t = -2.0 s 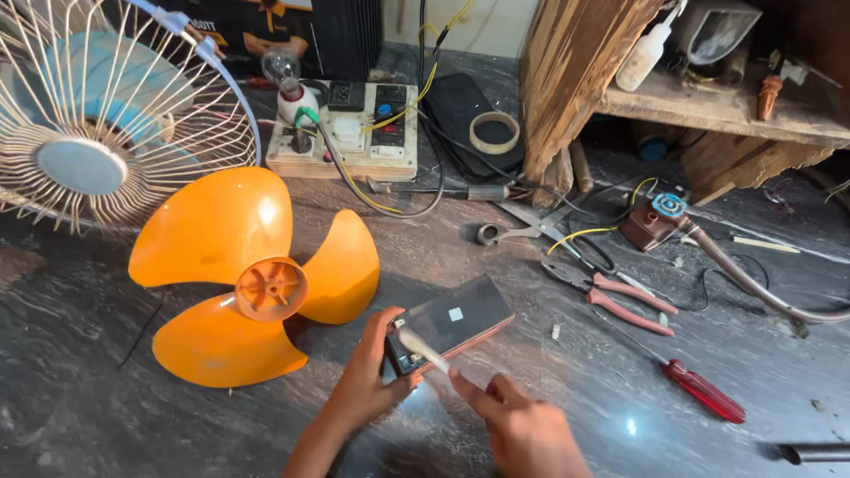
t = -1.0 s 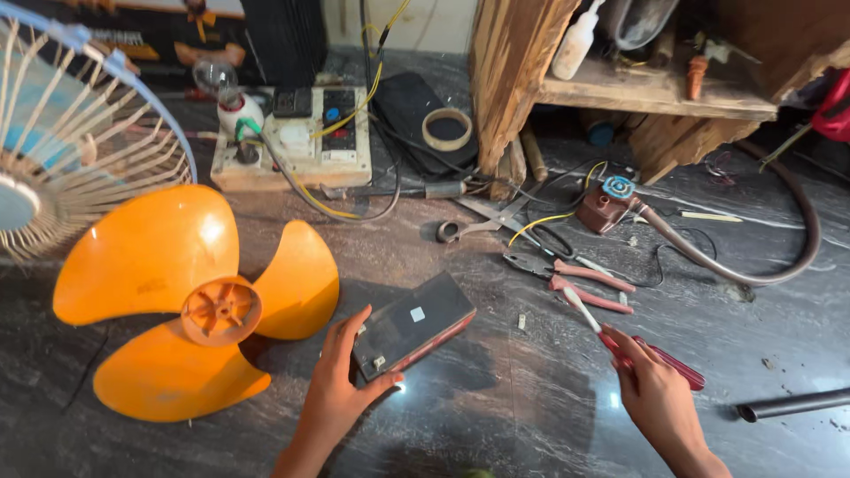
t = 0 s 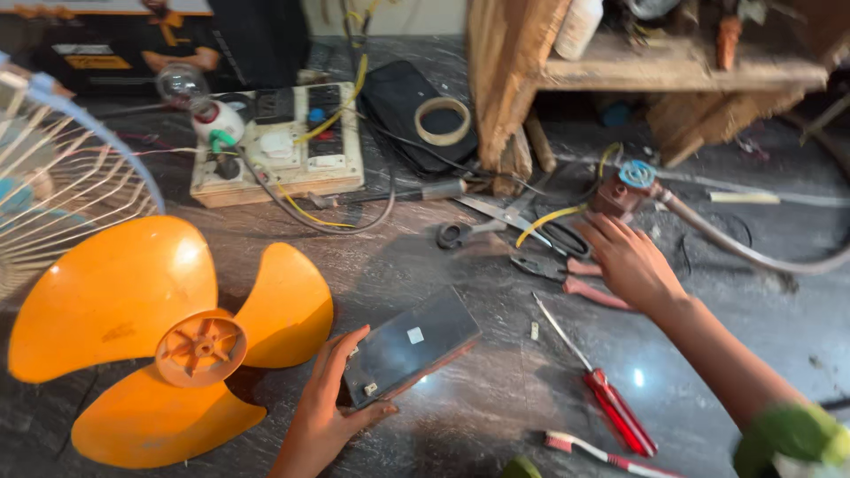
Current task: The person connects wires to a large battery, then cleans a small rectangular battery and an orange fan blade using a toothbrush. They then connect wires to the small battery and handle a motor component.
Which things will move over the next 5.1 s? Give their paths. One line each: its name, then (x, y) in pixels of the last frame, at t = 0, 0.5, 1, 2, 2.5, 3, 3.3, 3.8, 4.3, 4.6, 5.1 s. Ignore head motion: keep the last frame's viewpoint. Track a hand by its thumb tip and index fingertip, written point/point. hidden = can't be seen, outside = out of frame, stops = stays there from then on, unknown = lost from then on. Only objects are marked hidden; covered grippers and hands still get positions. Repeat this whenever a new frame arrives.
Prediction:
yellow wire with connector: (568, 211) (552, 227) (584, 228) (485, 411) (518, 368) (586, 385) (518, 440) (453, 464) (462, 401) (442, 406) (435, 399)
left hand: (395, 405)/(363, 328) (393, 400)/(363, 323) (393, 397)/(364, 318) (434, 426)/(454, 414) (424, 402)/(446, 396) (421, 456)/(431, 439) (392, 437)/(394, 395) (409, 430)/(380, 363) (431, 425)/(412, 383) (432, 423)/(418, 392) (420, 418)/(419, 404)
right hand: (599, 270)/(578, 237) (570, 246)/(558, 220) (550, 248)/(538, 235) (569, 358)/(540, 357) (650, 273)/(629, 276) (701, 247)/(724, 287) (580, 299)/(559, 300) (484, 352)/(482, 329) (486, 397)/(475, 378) (466, 411)/(459, 391) (454, 415)/(452, 399)

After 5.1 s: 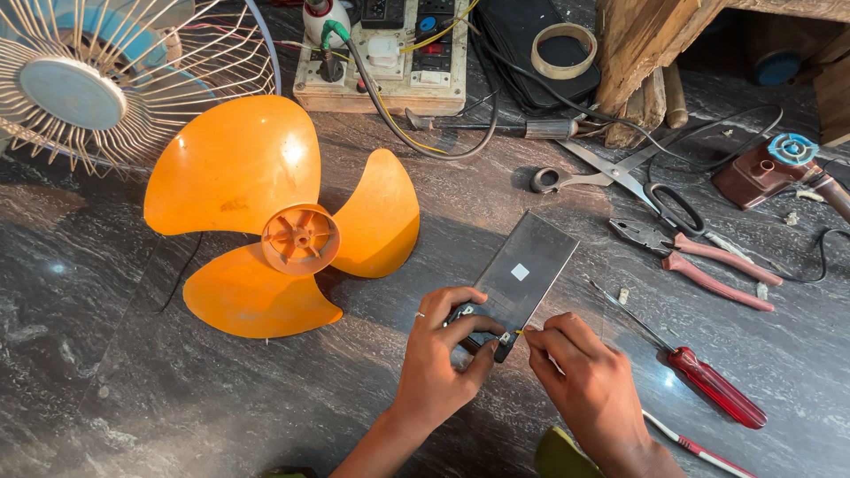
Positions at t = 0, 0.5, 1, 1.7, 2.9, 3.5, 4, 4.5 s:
yellow wire with connector: (522, 332) (594, 448) (563, 362) (550, 451) (577, 451) (597, 384) (590, 333) (568, 330)
left hand: (497, 349)/(499, 335) (498, 349)/(497, 335) (512, 354)/(499, 337) (509, 347)/(498, 337) (511, 356)/(508, 325) (520, 373)/(521, 328) (506, 345)/(494, 293) (468, 317)/(477, 290)
right hand: (532, 353)/(533, 337) (530, 346)/(523, 331) (534, 350)/(529, 335) (533, 342)/(525, 347) (531, 363)/(525, 362) (584, 438)/(581, 435) (631, 368)/(615, 346) (557, 334)/(549, 297)

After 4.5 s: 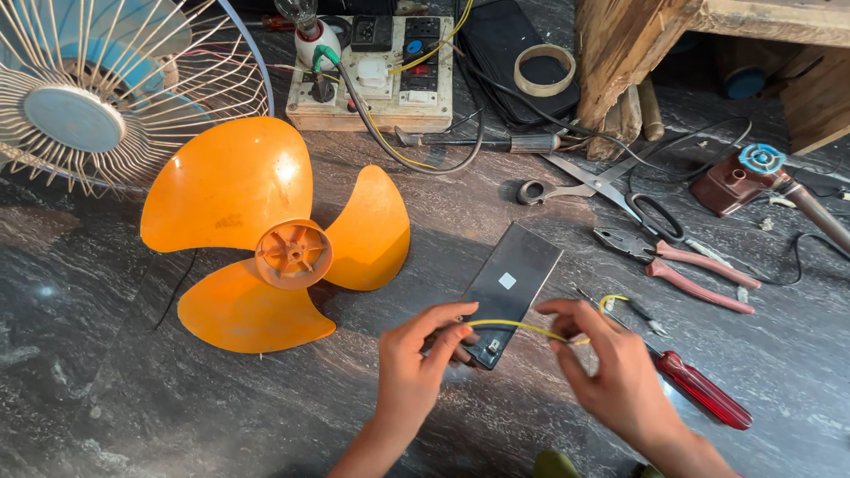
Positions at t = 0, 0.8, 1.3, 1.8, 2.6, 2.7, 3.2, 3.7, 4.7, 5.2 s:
yellow wire with connector: (558, 337) (645, 359) (638, 369) (627, 364) (622, 331) (620, 330) (613, 327) (610, 319) (612, 357) (612, 357)
left hand: (462, 326)/(470, 300) (500, 371)/(488, 347) (499, 364)/(490, 349) (497, 363)/(490, 348) (499, 364)/(490, 343) (499, 364)/(493, 346) (499, 366)/(494, 350) (490, 366)/(492, 349) (488, 367)/(494, 347) (487, 360)/(485, 347)
right hand: (547, 341)/(539, 306) (525, 343)/(527, 327) (529, 347)/(531, 338) (517, 347)/(519, 332) (516, 363)/(514, 345) (515, 362)/(512, 344) (503, 366)/(502, 341) (513, 364)/(508, 337) (613, 338)/(620, 312) (808, 234)/(805, 233)

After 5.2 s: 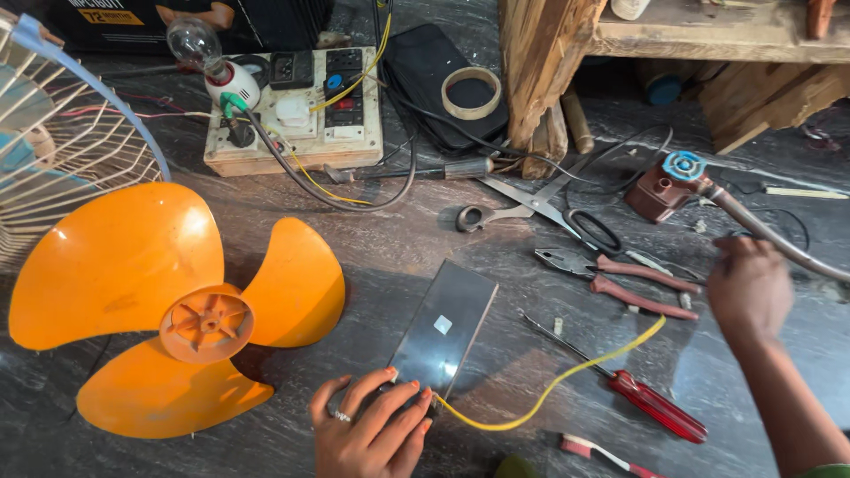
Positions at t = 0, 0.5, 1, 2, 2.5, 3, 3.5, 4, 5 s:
small black rectangular battery: (440, 335) (441, 326) (443, 334) (444, 338) (434, 341) (442, 333) (440, 334) (449, 332) (379, 361)
thin black wire with white sleeve: hidden hidden hidden (751, 183) (763, 191) (747, 190) (777, 183) (565, 321) (458, 367)
left hand: (426, 419)/(424, 403) (430, 417)/(423, 402) (437, 415)/(429, 405) (424, 408)/(408, 406) (413, 404)/(395, 409) (419, 394)/(412, 394) (422, 404)/(417, 397) (441, 398)/(432, 363) (410, 376)/(426, 379)
right hand: (728, 240)/(726, 239) (722, 172)/(722, 173) (637, 222)/(630, 207) (717, 207)/(729, 189) (736, 196)/(745, 205) (743, 195)/(755, 197) (757, 196)/(771, 188) (566, 370)/(573, 318) (521, 314)/(507, 303)

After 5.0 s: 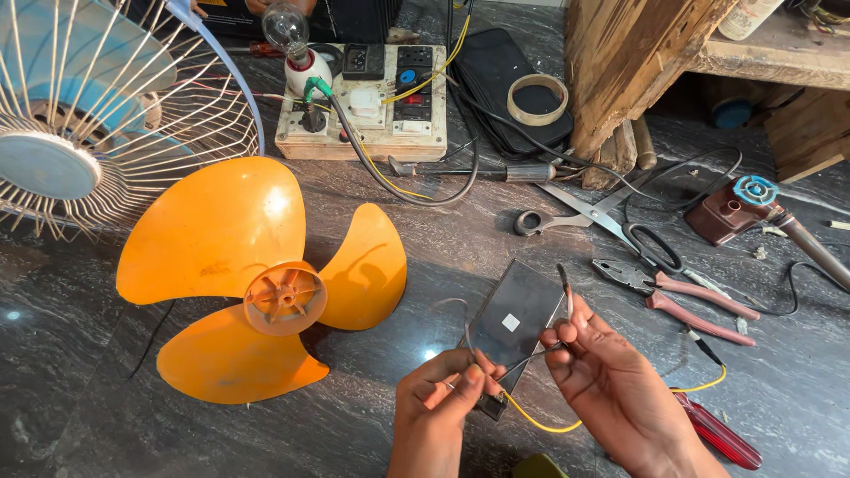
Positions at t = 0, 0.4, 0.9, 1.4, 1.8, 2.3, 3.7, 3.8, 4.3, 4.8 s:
thin black wire with white sleeve: (525, 360) (531, 372) (528, 349) (457, 340) (443, 327) (452, 346) (409, 326) (411, 325) (418, 309) (424, 309)
left hand: (476, 363)/(489, 368) (485, 375)/(499, 375) (434, 340)/(442, 337) (452, 361)/(455, 346) (454, 377)/(454, 360) (462, 377)/(456, 358) (458, 353)/(465, 336) (459, 354)/(464, 336) (446, 339)/(446, 345) (460, 368)/(455, 352)
right hand: (588, 315)/(570, 303) (612, 330)/(606, 312) (616, 329)/(616, 309) (502, 309)/(558, 202) (459, 391)/(459, 342) (451, 413)/(461, 392) (464, 359)/(463, 349) (464, 357)/(467, 349) (475, 359)/(468, 351) (482, 364)/(473, 356)

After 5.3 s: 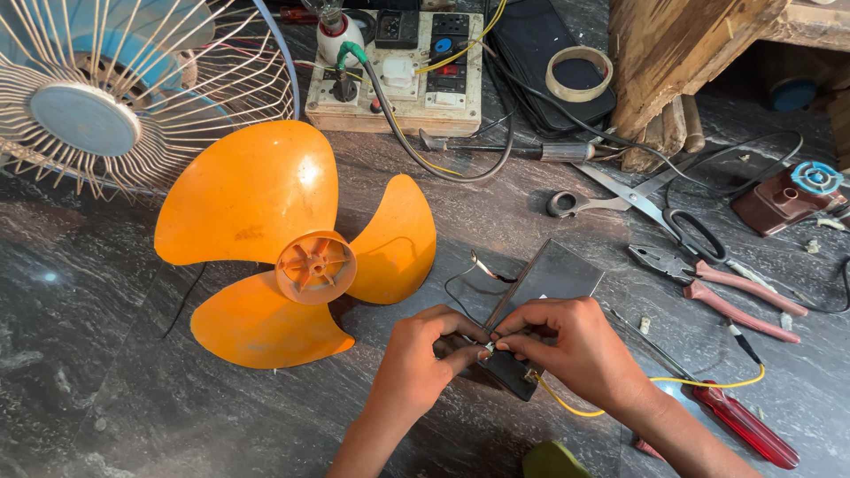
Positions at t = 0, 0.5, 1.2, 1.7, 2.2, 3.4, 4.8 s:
thin black wire with white sleeve: (448, 283) (449, 296) (469, 287) (466, 296) (468, 281) (508, 306) (496, 272)
left hand: (485, 356)/(483, 345) (483, 355)/(481, 342) (485, 356)/(483, 341) (482, 359)/(482, 332) (466, 321)/(476, 296) (485, 332)/(481, 292) (507, 355)/(472, 281)
right hand: (509, 345)/(500, 332) (504, 349)/(497, 338) (507, 353)/(498, 334) (501, 353)/(499, 340) (502, 364)/(494, 338) (556, 318)/(560, 277) (735, 452)/(789, 411)

